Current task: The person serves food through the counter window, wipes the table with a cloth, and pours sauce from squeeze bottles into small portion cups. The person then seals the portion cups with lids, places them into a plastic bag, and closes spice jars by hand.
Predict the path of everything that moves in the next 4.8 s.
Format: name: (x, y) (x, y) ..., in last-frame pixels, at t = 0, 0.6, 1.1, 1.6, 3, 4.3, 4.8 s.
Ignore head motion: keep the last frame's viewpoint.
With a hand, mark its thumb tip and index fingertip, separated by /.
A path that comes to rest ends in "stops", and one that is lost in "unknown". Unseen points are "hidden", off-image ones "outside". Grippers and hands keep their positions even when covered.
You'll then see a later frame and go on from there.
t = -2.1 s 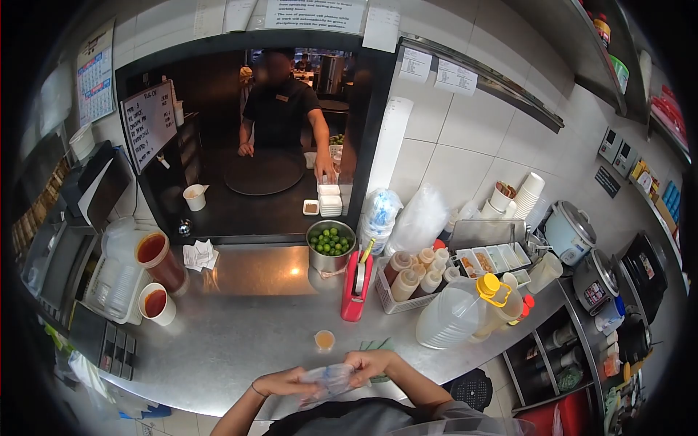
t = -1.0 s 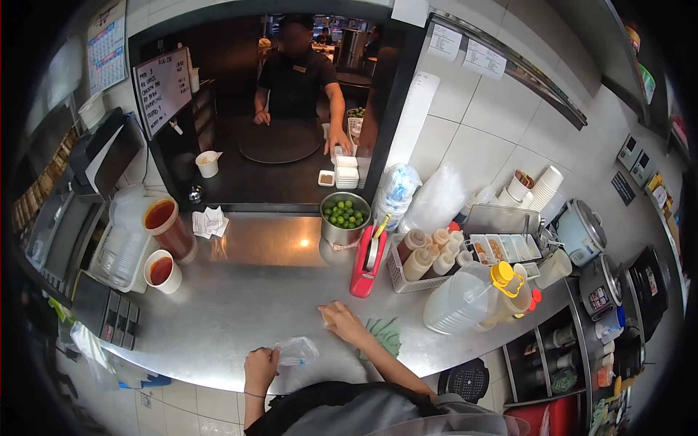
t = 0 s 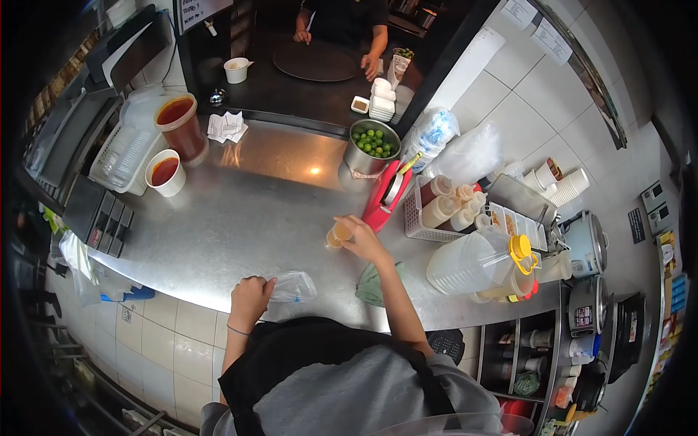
small clear plastic bag: (292, 288) (294, 290) (296, 269) (309, 264) (310, 261) (338, 249) (339, 247)
small portion cup of orange sauce: (339, 233) (338, 235) (338, 235) (319, 261) hidden hidden hidden
left hand: (273, 278)/(264, 292) (276, 279)/(265, 293) (280, 272)/(285, 252) (299, 275)/(306, 247) (321, 267)/(324, 249) (331, 272)/(326, 253) (334, 270)/(331, 243)
right hand: (342, 238)/(339, 215) (329, 240)/(340, 225) (333, 243)/(336, 220) (319, 267)/(314, 244) (314, 263)/(310, 259) (349, 265)/(347, 253) (328, 266)/(331, 229)

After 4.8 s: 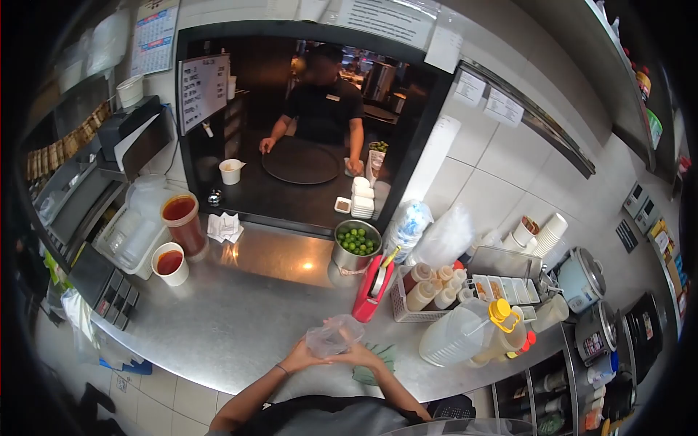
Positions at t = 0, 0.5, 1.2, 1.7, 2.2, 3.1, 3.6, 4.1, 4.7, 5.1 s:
small clear plastic bag: (333, 337) (317, 325) (342, 321) (342, 333) (339, 338) (346, 368) (341, 367) (338, 341) (325, 326) (316, 323)
left hand: (331, 356)/(326, 334) (329, 344)/(322, 330) (338, 347)/(331, 333) (332, 342)/(331, 336) (327, 350)/(324, 344) (332, 355)/(337, 350) (335, 375)/(339, 372) (323, 341)/(328, 336) (311, 334)/(315, 331) (309, 336)/(309, 334)
right hand: (324, 353)/(324, 322) (305, 327)/(304, 306) (317, 315)/(314, 325) (328, 341)/(325, 326) (338, 359)/(342, 327) (318, 361)/(310, 359) (339, 358)/(345, 354) (355, 331)/(345, 339) (313, 342)/(322, 333) (311, 338)/(322, 329)

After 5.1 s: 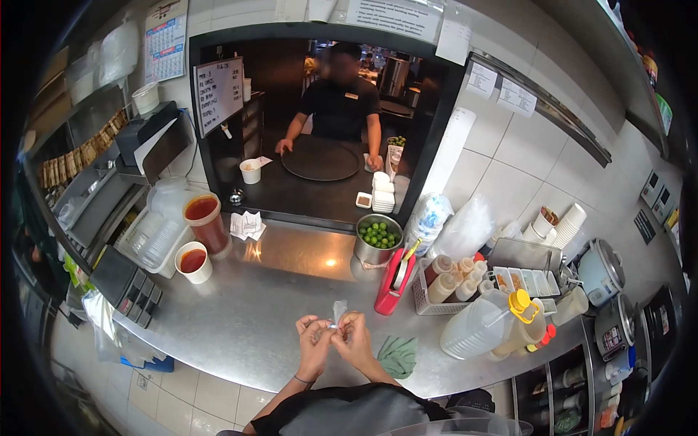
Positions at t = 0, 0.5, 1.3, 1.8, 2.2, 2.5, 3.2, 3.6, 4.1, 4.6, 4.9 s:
small clear plastic bag: (338, 316) (335, 354) (344, 378) (344, 375) (343, 331) (334, 291) stops
left hand: (331, 328)/(331, 326) (330, 343)/(334, 343) (344, 358)/(352, 353) (349, 369)/(352, 367) (336, 330)/(335, 308) (323, 369)/(327, 349) (340, 378)/(344, 352) (335, 376)/(340, 352) (367, 327)/(372, 309) (352, 317)/(354, 307) (354, 295)/(351, 289)
right hand: (333, 329)/(344, 320) (337, 347)/(331, 337) (344, 359)/(346, 353) (379, 350)/(374, 336) (389, 349)/(388, 320) (602, 310)/(619, 300) (618, 288)/(633, 281) (631, 296)/(649, 284) (415, 297)/(435, 272) (329, 330)/(331, 305) (530, 341)/(550, 323)

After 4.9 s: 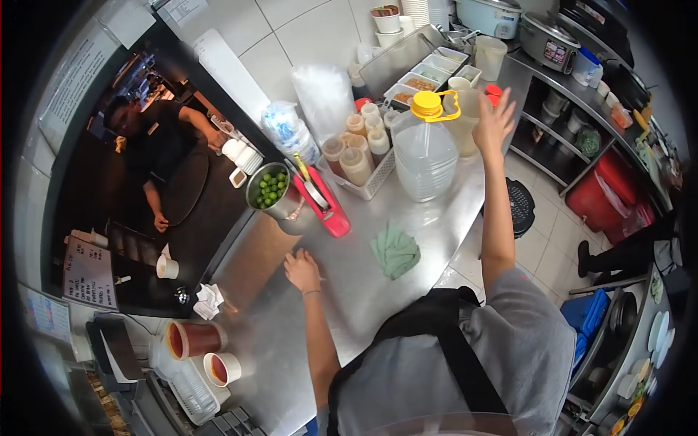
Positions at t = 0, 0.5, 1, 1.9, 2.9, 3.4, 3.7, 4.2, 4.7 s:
large translucent tub with a spoon inside: (465, 120) (509, 133) (341, 269) (306, 303) (288, 295) (290, 290) (290, 290) (277, 277) (277, 277)
round translucent plastic lid: hidden (467, 136) (467, 136) (473, 190) (342, 262) stops
glass jar with red lid and yellow label: (492, 104) (492, 104) (492, 104) (492, 104) (492, 104) (492, 104) (492, 106) (483, 116) (449, 246)
left hand: (308, 251)/(301, 249) (394, 272)/(394, 253) (304, 281)/(312, 274) (280, 323)/(272, 311) (270, 314)/(263, 304) (272, 312)/(264, 301) (272, 310)/(261, 302) (292, 292)/(256, 292) (306, 271)/(269, 265)
right hand: (482, 123)/(482, 92) (526, 151)/(536, 133) (377, 281)/(369, 271) (462, 205)/(469, 195) (352, 279)/(339, 271) (475, 102)/(493, 82) (476, 119)/(484, 95) (476, 116)/(488, 97) (448, 254)/(445, 227)

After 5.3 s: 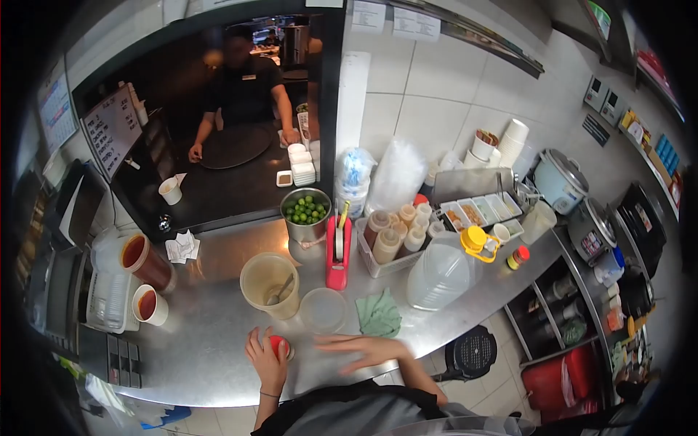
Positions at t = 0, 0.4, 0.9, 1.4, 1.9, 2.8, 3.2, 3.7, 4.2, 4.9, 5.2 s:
glass jar with red lid and yellow label: (279, 349) (280, 340) (287, 343) (285, 341) (240, 332) (237, 352) (244, 356) (237, 352) (234, 352) (244, 353) (245, 355)
glass jar with red lid and yellow label: (518, 257) (518, 257) (517, 258) (510, 275) (352, 355) (260, 316) stops
left hand: (281, 341)/(270, 328) (280, 333)/(268, 324) (299, 340)/(264, 330) (299, 337)/(263, 328) (256, 330)/(233, 320) (251, 366)/(234, 337) (256, 364)/(241, 342) (253, 358)/(237, 341) (257, 360)/(239, 344) (265, 366)/(252, 339) (257, 361)/(246, 340)
right hand: (346, 368)/(324, 340) (528, 267)/(533, 270) (508, 266)/(530, 253) (507, 270)/(521, 268) (350, 366)/(357, 338) (251, 355)/(258, 355) (260, 352)/(263, 355) (260, 350)/(263, 351) (263, 347)/(259, 351) (264, 342)/(261, 344) (256, 347)/(253, 343)

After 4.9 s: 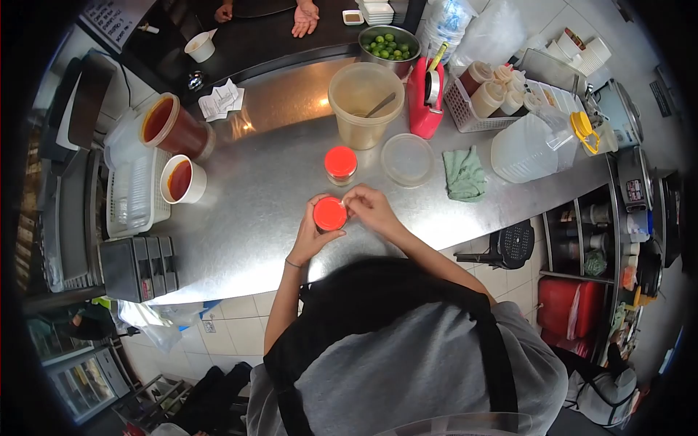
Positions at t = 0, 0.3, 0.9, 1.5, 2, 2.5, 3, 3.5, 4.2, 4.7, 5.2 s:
glass jar with red lid and yellow label: (340, 165) (340, 165) (368, 186) (361, 232) (344, 260) (346, 264) (352, 266) (350, 263) (300, 177) stops
clear plastic jar seal ring: (346, 204) (330, 203) (232, 160) (220, 185) (220, 185) (220, 185) (220, 185) (220, 185) (220, 185) (250, 227) hidden
clear plastic jar seal ring: hidden hidden hidden hidden hidden hidden hidden (356, 204) (409, 194) (369, 250) hidden
left hand: (346, 229)/(328, 195) (333, 224)/(320, 197) (269, 184)/(231, 158) (370, 250)/(353, 205) (359, 276)/(340, 238) (363, 283)/(337, 245) (364, 286)/(342, 246) (365, 272)/(347, 237) (304, 197)/(285, 162) (266, 232)/(259, 223) (296, 332)/(284, 317)
right hand: (348, 197)/(343, 200) (339, 204)/(334, 200) (364, 196)/(360, 169) (369, 208)/(373, 196) (356, 236)/(358, 230) (357, 242)/(357, 242) (367, 247)/(368, 246) (354, 187)/(353, 191) (406, 188)/(407, 191) (359, 238)/(353, 235) (280, 330)/(279, 325)

